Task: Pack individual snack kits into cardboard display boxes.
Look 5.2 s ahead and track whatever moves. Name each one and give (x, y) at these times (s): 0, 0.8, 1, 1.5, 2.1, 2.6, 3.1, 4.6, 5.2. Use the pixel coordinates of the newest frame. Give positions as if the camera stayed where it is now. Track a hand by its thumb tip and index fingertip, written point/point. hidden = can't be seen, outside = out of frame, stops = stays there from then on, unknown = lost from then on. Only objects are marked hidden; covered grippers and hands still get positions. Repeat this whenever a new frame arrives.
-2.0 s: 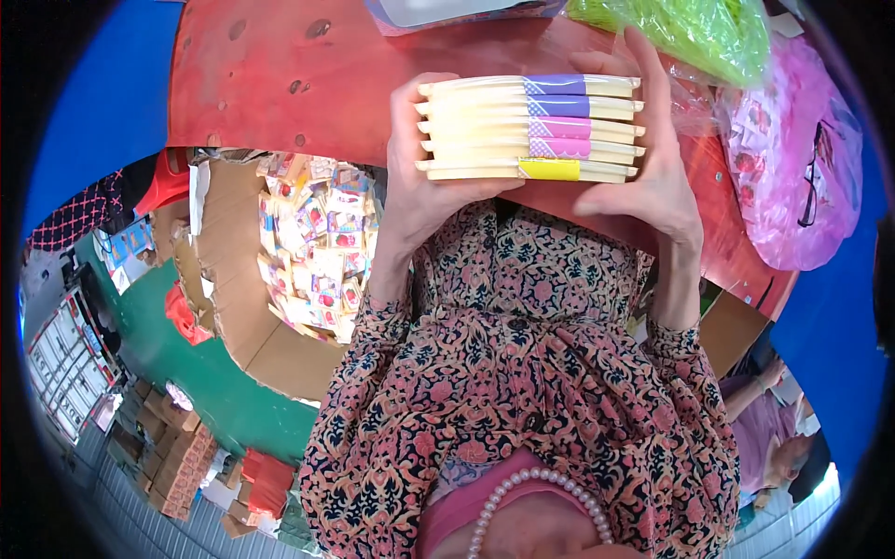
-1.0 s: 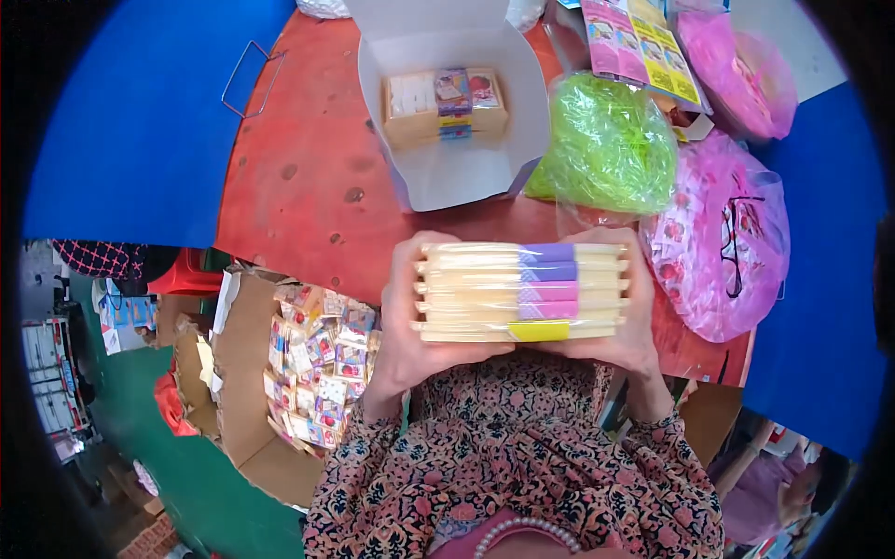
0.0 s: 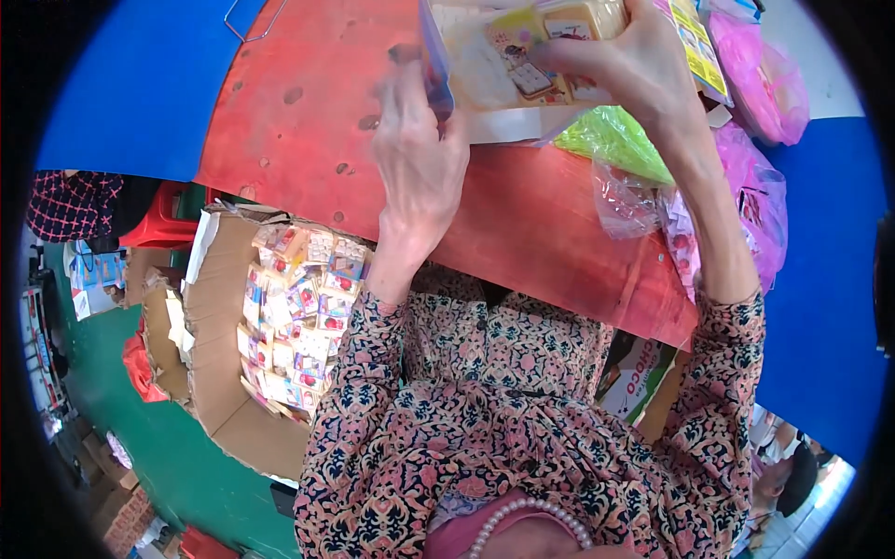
stack of snack kits with yellow top label: (529, 53) (516, 83) (514, 88) (526, 87) (499, 93) (456, 91) (492, 89) (482, 95) (490, 91)
cardboard display box: (503, 77) (501, 94) (501, 95) (482, 97) (489, 92) (458, 85) (504, 64) (497, 71) (497, 71)
left hand: (451, 104)/(427, 68) (464, 114)/(441, 79) (465, 116)/(435, 82) (540, 133)/(535, 72) (519, 124)/(539, 61) (509, 106)/(524, 73) (520, 119)/(534, 86) (517, 126)/(526, 98) (561, 105)/(563, 78)
right hand: (555, 28)/outside (506, 36)/(497, 43) (533, 13)/(508, 32) (557, 12)/(485, 21) (715, 66)/(710, 51) (576, 65)/(557, 33) (602, 63)/(590, 50) (480, 33)/(485, 18) outside

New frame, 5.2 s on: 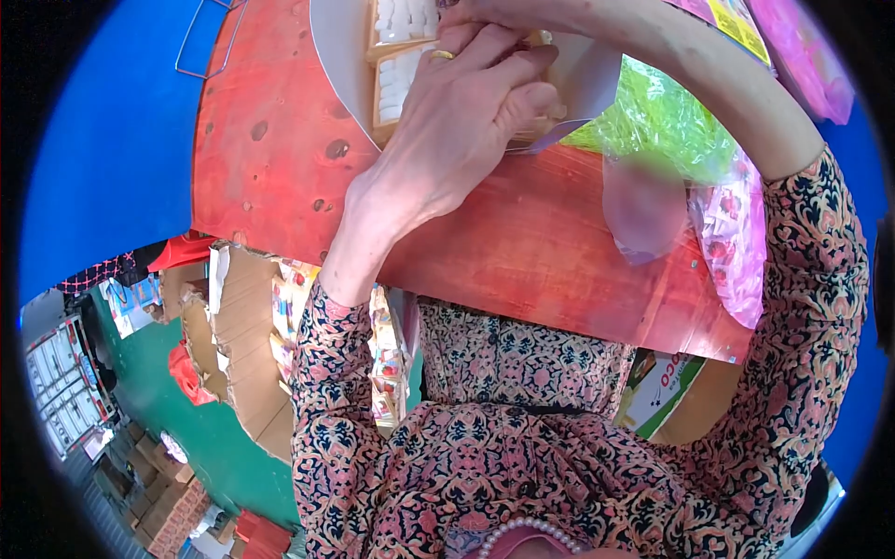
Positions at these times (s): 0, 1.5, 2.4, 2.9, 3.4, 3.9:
stack of snack kits with yellow top label: (454, 92) (451, 87) (485, 107) (504, 111) (472, 115) (467, 118)
cardboard display box: (461, 63) (456, 54) (478, 71) (486, 69) (466, 68) (470, 70)
stack of snack kits with purple top label: (434, 20) (445, 11) (459, 25) (467, 23) stops
left hand: (546, 98)/(546, 60) (397, 180)/(381, 91) (342, 83)/(383, 66) (501, 105)/(511, 31) (485, 124)/(535, 88) (484, 135)/(533, 101)
right hand: outside outside (595, 22)/(548, 31) (611, 7)/(575, 2) (599, 18)/(559, 23) (608, 7)/(551, 19)

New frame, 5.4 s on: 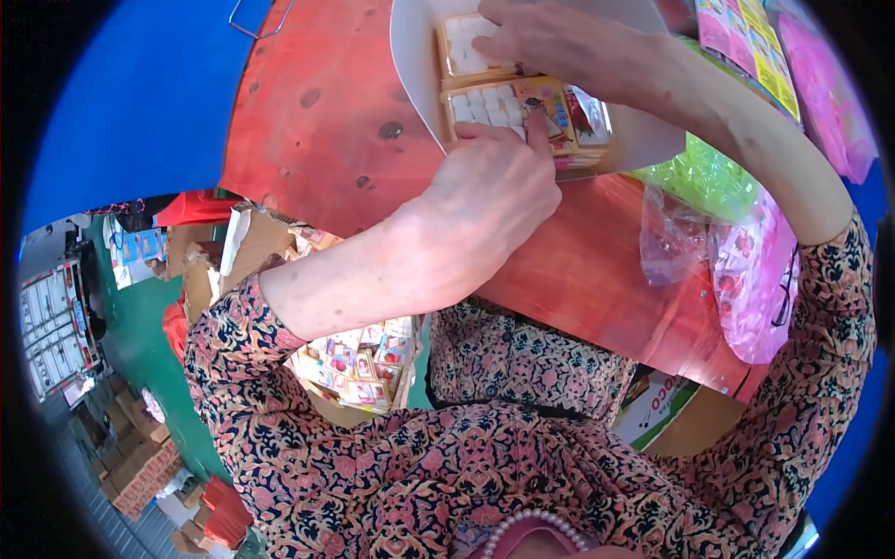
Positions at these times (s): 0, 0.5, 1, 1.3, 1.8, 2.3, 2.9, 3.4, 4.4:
stack of snack kits with yellow top label: (529, 123) (535, 118) (535, 125) (530, 127) (520, 124) (555, 128) (513, 122) (526, 123) (541, 121)
left hand: (484, 167)/(548, 119) (494, 166)/(550, 109) (315, 67)/(372, 48) (386, 98)/(436, 83) (379, 97)/(426, 90) (581, 190)/(605, 96) (557, 148)/(572, 93) (547, 109)/(500, 51) (533, 77)/(464, 43)
right hand: (526, 68)/(521, 51) outside (697, 65)/(641, 47) (647, 76)/(571, 78) (609, 105)/(589, 101) (704, 56)/outside (652, 62)/(596, 37) (642, 55)/(595, 45) (652, 56)/(615, 43)

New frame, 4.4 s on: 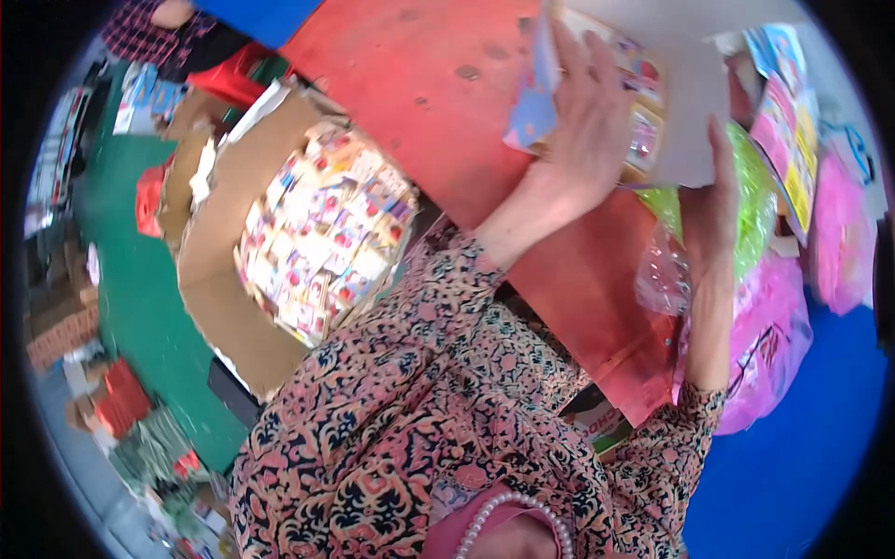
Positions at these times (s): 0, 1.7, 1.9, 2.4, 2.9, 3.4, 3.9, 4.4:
stack of snack kits with purple and blue labels: hidden hidden hidden hidden (407, 215) (376, 218) (391, 214) (390, 219)
left hand: (622, 98)/(586, 43) (330, 226)/(328, 225) (333, 211)/(332, 206) (390, 201)/(379, 193) (419, 223)/(410, 209) (354, 225)/(350, 204) (350, 217)/(375, 200) (333, 221)/(378, 207)
right hand: (723, 130)/(697, 109) (629, 171)/(661, 98) (565, 188)/(582, 111) (471, 222)/(469, 173) (450, 254)/(438, 218) (404, 235)/(417, 203) (380, 226)/(406, 174) (378, 229)/(384, 198)

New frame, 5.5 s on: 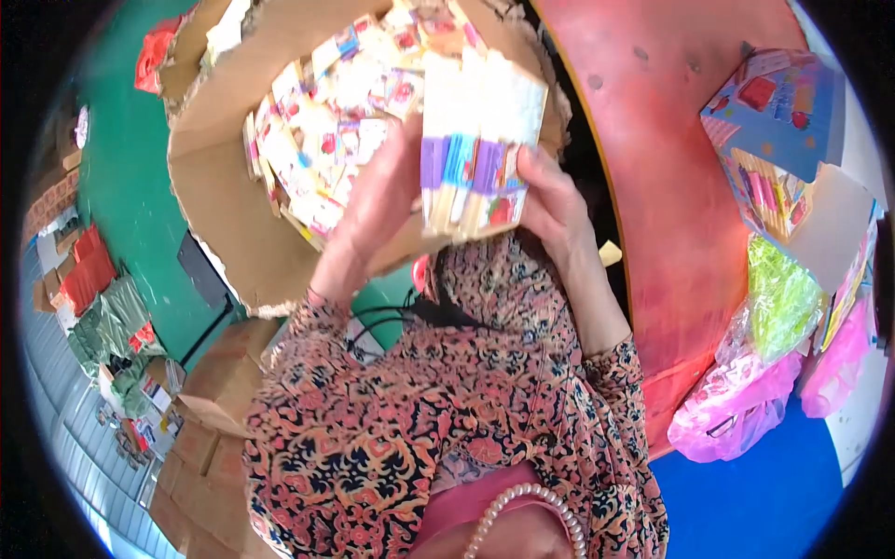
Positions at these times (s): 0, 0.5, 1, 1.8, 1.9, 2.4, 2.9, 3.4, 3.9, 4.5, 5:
stack of snack kits with purple and blue labels: (478, 143) (509, 125) (505, 123) (498, 120) (495, 119) (464, 126) (574, 177) (683, 268) (681, 248) stops
single snack kit with blue label: hidden (421, 195) (371, 155) (381, 161) (381, 161) hidden hidden hidden hidden hidden hidden
left hand: (406, 114)/(445, 110) (411, 202)/(422, 188) (358, 160)/(366, 136) (358, 162)/(369, 120) (361, 166)/(369, 129) (372, 163)/(374, 119) (545, 279)/(527, 103) (644, 261)/(725, 260) (640, 254)/(732, 259) (629, 270)/(675, 131) (646, 270)/(686, 161)
right hand: (528, 143)/(476, 118) (553, 126)/(519, 97) unknown

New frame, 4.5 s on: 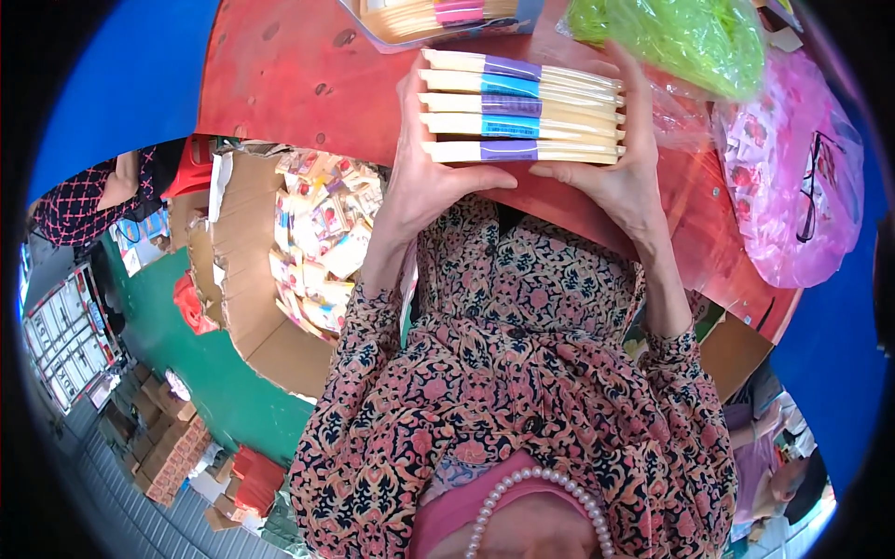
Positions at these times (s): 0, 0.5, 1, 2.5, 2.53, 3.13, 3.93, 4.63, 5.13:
stack of snack kits with purple and blue labels: (520, 109) (523, 116) (529, 85) (302, 1) outside hidden outside outside outside
left hand: (518, 187)/(424, 62) (522, 172)/(441, 70) (520, 101)/(455, 19) (327, 42)/outside (299, 28)/outside unknown
right hand: (535, 165)/(599, 51) (541, 173)/(586, 73) (592, 100)/(618, 17) (534, 140)/(547, 3) (591, 107)/outside unknown

